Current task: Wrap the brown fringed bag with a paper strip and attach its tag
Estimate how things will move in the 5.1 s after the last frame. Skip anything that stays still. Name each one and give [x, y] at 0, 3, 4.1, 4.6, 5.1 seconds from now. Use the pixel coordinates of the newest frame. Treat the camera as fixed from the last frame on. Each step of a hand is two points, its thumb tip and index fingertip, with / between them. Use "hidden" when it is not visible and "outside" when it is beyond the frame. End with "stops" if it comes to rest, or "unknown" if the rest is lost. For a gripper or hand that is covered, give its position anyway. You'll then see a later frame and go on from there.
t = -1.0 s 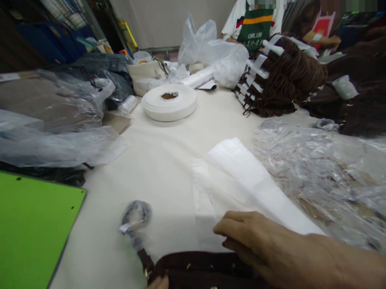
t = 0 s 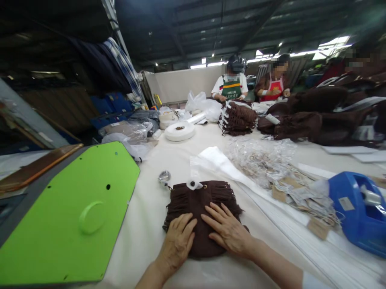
translucent white paper strip: [195, 169] [202, 166] [199, 209] [201, 220] [201, 219]
left hand: [188, 230]/[196, 221] [203, 202]/[208, 194] [197, 217]/[198, 203] [190, 228]/[199, 212] [196, 219]/[193, 203]
right hand: [211, 234]/[200, 217] [194, 157]/[198, 155] [200, 237]/[195, 218] [198, 259]/[192, 252] [202, 269]/[192, 263]

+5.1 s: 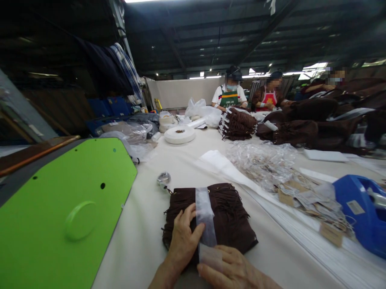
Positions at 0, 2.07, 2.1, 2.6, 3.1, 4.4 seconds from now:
brown fringed bag: [208, 221] [208, 221] [208, 221] [208, 221] [208, 221] [206, 208]
translucent white paper strip: [206, 223] [190, 201] [190, 201] [190, 201] [190, 201] [206, 212]
white foam sheet: hidden hidden hidden hidden outside [232, 264]

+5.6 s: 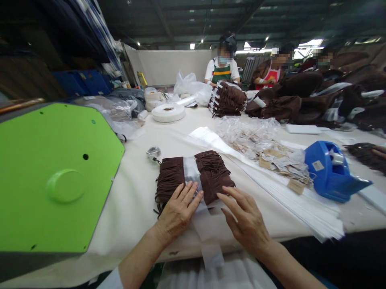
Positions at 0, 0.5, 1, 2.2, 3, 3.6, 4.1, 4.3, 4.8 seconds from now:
left hand: [191, 205]/[203, 194] [190, 203]/[204, 192] [191, 204]/[206, 192] [203, 213]/[211, 202] [200, 213]/[211, 201] [195, 209]/[205, 202] [196, 209]/[206, 199] [197, 209]/[206, 198] [192, 211]/[207, 199]
right hand: [227, 209]/[218, 198] [218, 212]/[200, 198] [202, 174]/[196, 170] [203, 170]/[192, 165] [186, 166]/[184, 160] [211, 211]/[202, 211] [215, 218]/[205, 220] [216, 216]/[204, 213] [213, 222]/[204, 221]

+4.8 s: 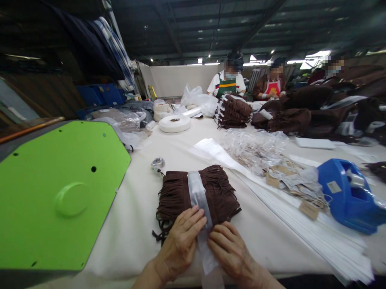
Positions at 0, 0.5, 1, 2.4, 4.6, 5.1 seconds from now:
translucent white paper strip: [200, 205] [199, 206] [204, 226] [198, 198] [197, 193] [197, 193]
piece of clear tape: hidden hidden hidden hidden outside [314, 217]
left hand: [193, 233]/[208, 221] [204, 228]/[210, 224] [204, 231]/[209, 225] [195, 227]/[198, 211] unknown
right hand: [214, 250]/[205, 247] [214, 262]/[207, 257] [220, 287]/[212, 281] [201, 206]/[204, 212] outside/[383, 236] [316, 233]/[321, 247]

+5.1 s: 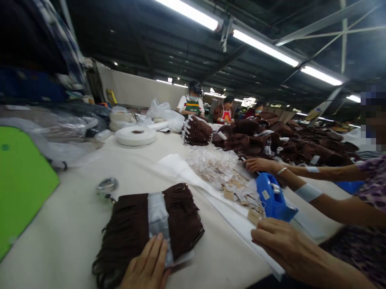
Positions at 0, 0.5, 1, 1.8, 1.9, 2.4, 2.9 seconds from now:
brown fringed bag: [154, 229] [154, 229] [154, 229] [154, 229] [154, 229] [154, 229] [158, 249]
translucent white paper strip: [159, 222] [159, 222] [159, 222] [159, 222] [159, 222] [159, 222] [163, 248]
piece of clear tape: [256, 226] [156, 224] [156, 230] hidden hidden hidden hidden
left hand: [164, 262]/[166, 243] [159, 263]/[165, 244] [156, 261]/[165, 245] [160, 264]/[165, 248] [158, 265]/[164, 251] [165, 253]/[159, 226] [129, 242]/[133, 222]
right hand: [258, 240]/[262, 252] [161, 229]/[166, 230] [157, 224]/[157, 218] [160, 244]/[149, 241] [158, 249]/[149, 247] [188, 230]/[183, 217] [187, 239]/[178, 227]

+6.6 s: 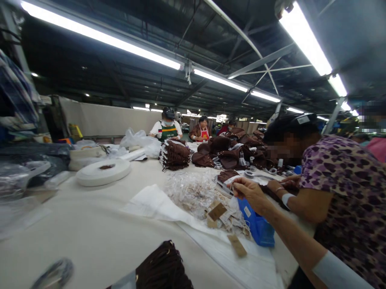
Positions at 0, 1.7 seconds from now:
brown cardboard hang tag: [217, 211] outside
right hand: [232, 183]/[232, 186] [220, 206]/[221, 196]

